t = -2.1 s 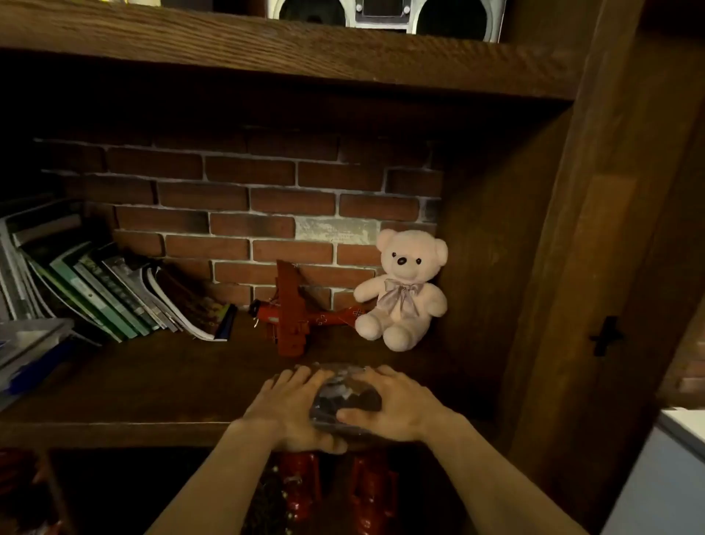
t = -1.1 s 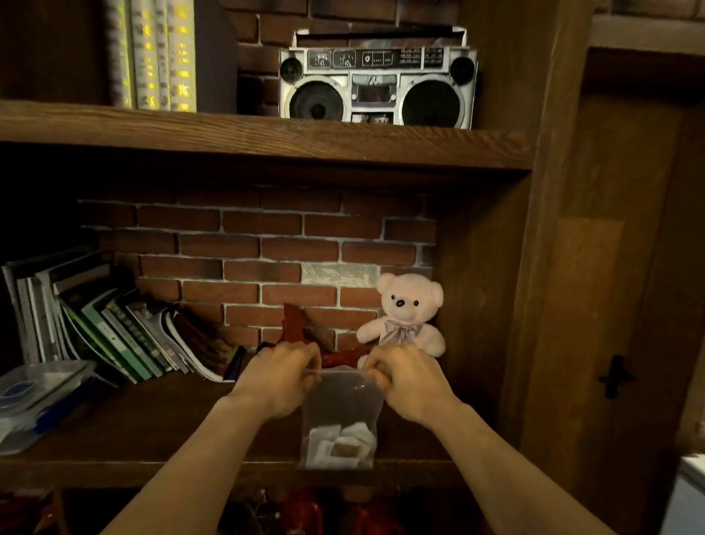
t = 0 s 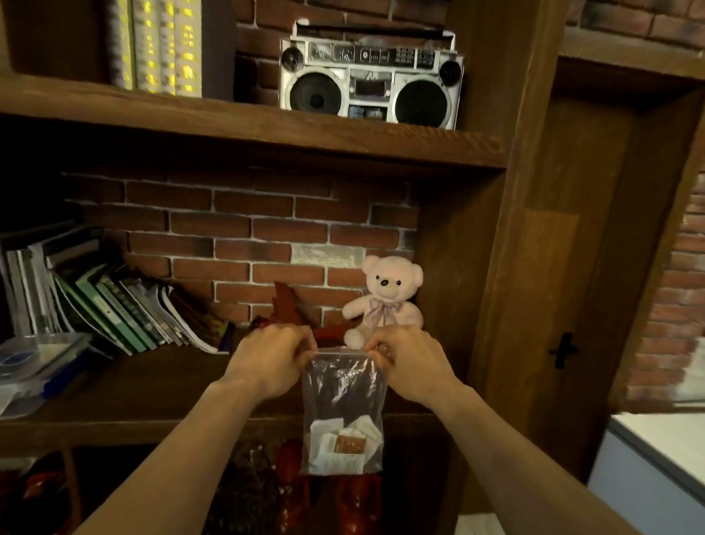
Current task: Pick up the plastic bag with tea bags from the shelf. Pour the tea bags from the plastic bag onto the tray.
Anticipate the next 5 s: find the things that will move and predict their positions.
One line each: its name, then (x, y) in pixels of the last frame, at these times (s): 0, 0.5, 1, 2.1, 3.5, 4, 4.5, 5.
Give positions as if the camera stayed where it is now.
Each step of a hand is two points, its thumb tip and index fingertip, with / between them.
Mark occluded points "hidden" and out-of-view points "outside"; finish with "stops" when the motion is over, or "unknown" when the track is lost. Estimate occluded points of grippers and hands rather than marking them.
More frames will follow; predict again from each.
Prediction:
clear plastic bag: (344, 411) (387, 452) outside hidden hidden hidden hidden hidden
bunch of white and brown tea bags: (345, 445) (388, 488) outside hidden hidden hidden hidden hidden
left hand: (314, 347)/(314, 349) (355, 388)/(356, 392) outside unknown
right hand: (371, 350)/(363, 350) (417, 397)/(409, 397) outside unknown

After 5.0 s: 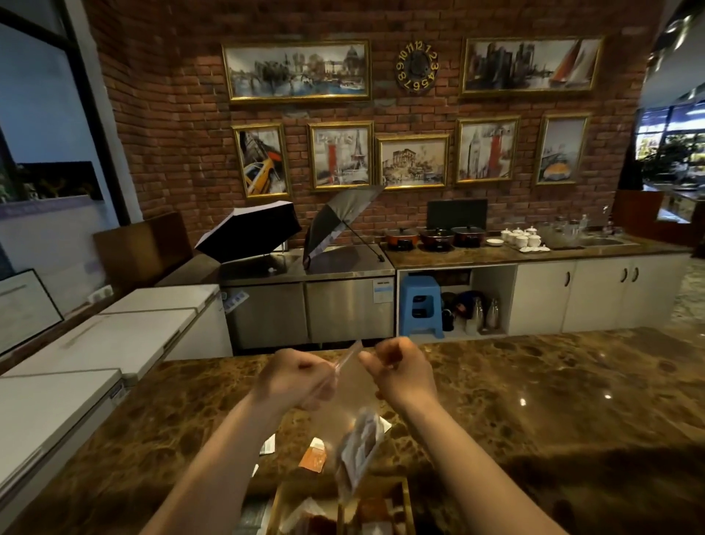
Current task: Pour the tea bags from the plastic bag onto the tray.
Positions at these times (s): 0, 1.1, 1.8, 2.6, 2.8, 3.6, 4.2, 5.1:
clear plastic bag: (356, 419) (320, 388) (315, 399) (362, 374) (374, 393) (389, 458) (389, 456) (306, 448)
bunch of white and brown tea bags: (360, 447) (331, 435) (305, 434) (392, 400) (411, 405) (399, 444) (385, 497) (377, 516)
left hand: (332, 375)/(339, 386) (330, 356)/(331, 358) (302, 352)/(303, 351) (310, 351)/(326, 351) (311, 350)/(319, 356) (379, 421)/(382, 415) (372, 414)/(377, 407) (308, 429)/(309, 400)
right hand: (357, 354)/(372, 353) (330, 348)/(325, 349) (371, 375)/(373, 381) (400, 406)/(392, 399) (412, 412)/(411, 404) (401, 427)/(395, 411) (402, 410)/(401, 411) (323, 408)/(319, 407)

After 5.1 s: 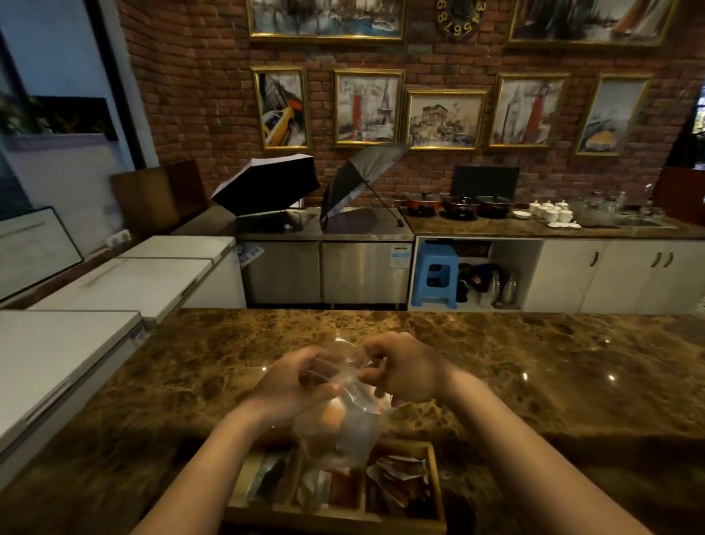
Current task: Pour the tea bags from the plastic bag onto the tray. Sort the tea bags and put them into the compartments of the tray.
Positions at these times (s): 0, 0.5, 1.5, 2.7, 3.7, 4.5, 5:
clear plastic bag: (345, 410) (357, 384) (444, 369) (586, 487) (618, 502) stops
bunch of white and brown tea bags: (399, 481) (399, 481) (399, 481) (399, 481) (399, 481) (386, 491) (388, 487)
left hand: (341, 390)/(343, 360) (329, 392)/(333, 361) (419, 342)/(408, 321) (588, 476)/(586, 442) (441, 422)/(440, 393) (333, 482)/(339, 449) (339, 476)/(339, 464)
right hand: (359, 369)/(354, 368) (370, 348)/(362, 341) (514, 348)/(513, 342) (653, 518)/(658, 480) (525, 451)/(526, 432) (385, 455)/(385, 454) (394, 461)/(382, 446)

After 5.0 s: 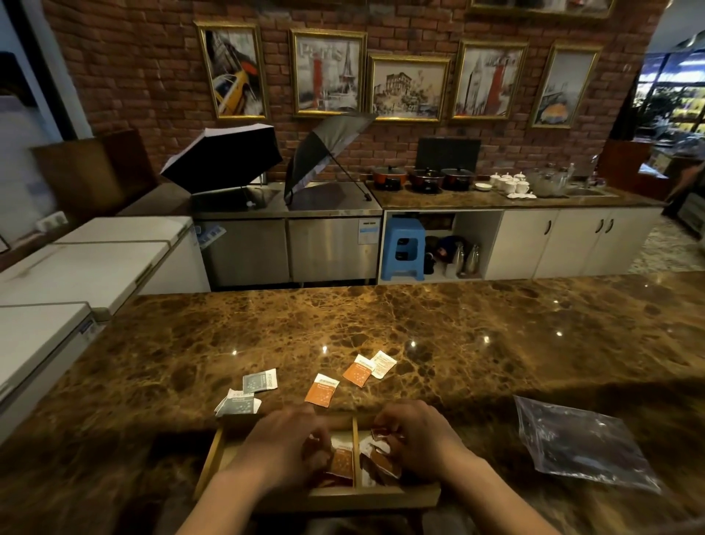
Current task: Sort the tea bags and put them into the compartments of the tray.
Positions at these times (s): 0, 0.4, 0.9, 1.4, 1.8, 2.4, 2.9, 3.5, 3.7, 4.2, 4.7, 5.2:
orange tea bag: (322, 390) (322, 390) (322, 390) (322, 390) (322, 390) (322, 390) (322, 390) (322, 390) (322, 390) (325, 385) (318, 392) (307, 377)
orange and white tea bags: (369, 368) (369, 368) (369, 368) (369, 368) (369, 368) (369, 368) (369, 368) (369, 368) (369, 368) (366, 368) (366, 373) (345, 377)
left hand: (333, 455)/(331, 443) (351, 443)/(352, 427) (380, 453)/(382, 429) (313, 408)/(325, 387) (309, 452)/(320, 435) (333, 466)/(332, 452) (333, 467)/(338, 449) (329, 413)/(330, 405) (331, 391)/(328, 377) (327, 386)/(326, 386) (319, 389)/(318, 379) (309, 370)/(306, 364)
right hand: (386, 433)/(373, 420) (390, 461)/(374, 425) (400, 428)/(387, 417) (351, 410)/(340, 399) (333, 452)/(319, 437) (390, 443)/(377, 426) (400, 415)/(390, 401) (383, 400)/(379, 396) (390, 379)/(385, 369) (383, 362)/(376, 350) (385, 364)/(387, 357) (345, 369)/(347, 363)

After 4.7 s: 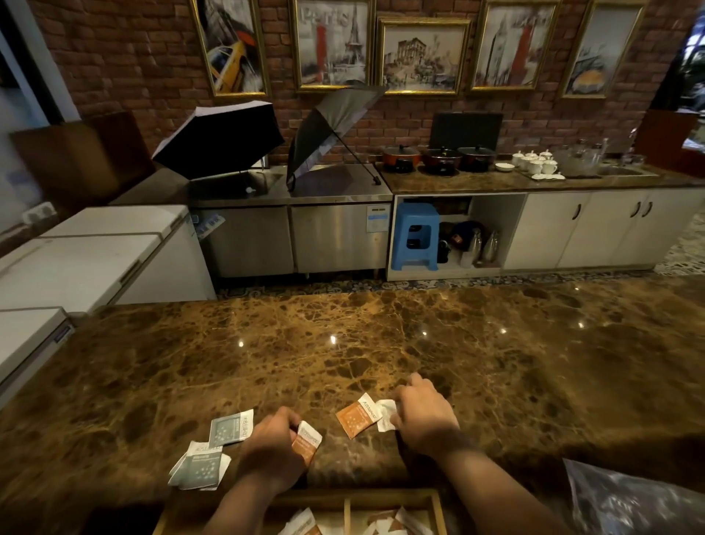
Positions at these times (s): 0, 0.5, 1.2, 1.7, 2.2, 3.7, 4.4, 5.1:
orange tea bag: (305, 442) (286, 434) outside outside outside hidden hidden hidden
orange and white tea bags: (367, 415) (339, 425) (360, 431) outside hidden hidden hidden hidden
gray-green tea bag: (231, 428) (231, 428) (231, 428) (231, 428) (231, 428) (222, 431) (175, 471) (263, 430)
small pile of gray-green tea bags: (199, 468) (199, 468) (199, 468) (199, 468) (199, 468) (153, 467) (135, 459) (212, 451)
left hand: (304, 445)/(303, 431) (287, 429)/(283, 423) outside/(280, 513) outside outside (156, 478)/(152, 449) (131, 465)/(130, 454) (206, 437)/(205, 432)
right hand: (391, 407)/(394, 394) (339, 419)/(342, 407) (379, 431)/(366, 438) outside/(367, 507) outside/(348, 531) (230, 428)/(229, 411) (188, 470)/(181, 460) (264, 435)/(263, 413)

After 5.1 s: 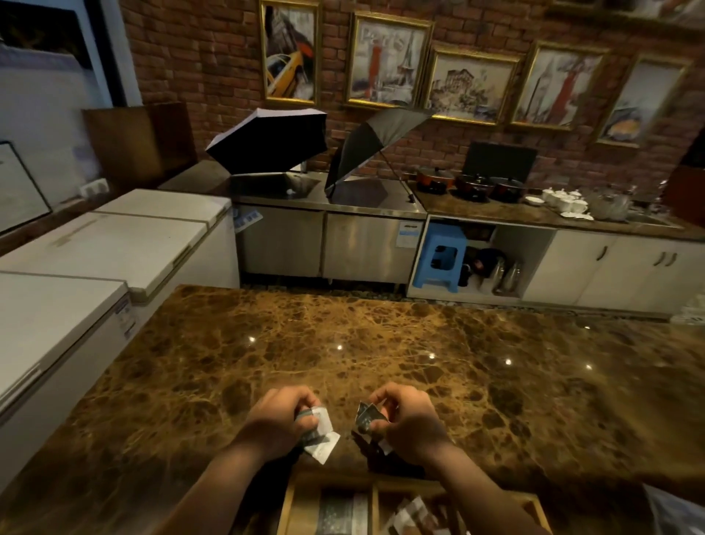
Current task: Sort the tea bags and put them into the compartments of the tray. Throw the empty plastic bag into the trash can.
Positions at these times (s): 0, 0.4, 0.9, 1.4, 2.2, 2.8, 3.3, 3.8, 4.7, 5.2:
gray-green tea bag: (369, 419) (404, 426) (410, 431) (412, 430) (399, 429) (390, 427) (383, 460) (364, 489) outside hidden
small pile of gray-green tea bags: (317, 434) (320, 436) (314, 440) (320, 445) (314, 447) (309, 430) (321, 511) outside outside hidden
left hand: (315, 419)/(314, 414) (321, 437)/(325, 408) (309, 442)/(310, 420) (330, 440)/(326, 419) (321, 454)/(312, 425) (313, 440)/(304, 426) (339, 508)/(320, 472) (311, 532)/(316, 513) (341, 459)/(325, 402) (547, 476)/(493, 391)
right hand: (370, 424)/(370, 404) (407, 431)/(408, 421) (416, 433)/(414, 424) (418, 428)/(417, 421) (402, 430)/(405, 420) (393, 428)/(394, 417) (375, 454)/(379, 429) (373, 463)/(362, 443) (401, 460)/(394, 428) (624, 520)/(626, 449)

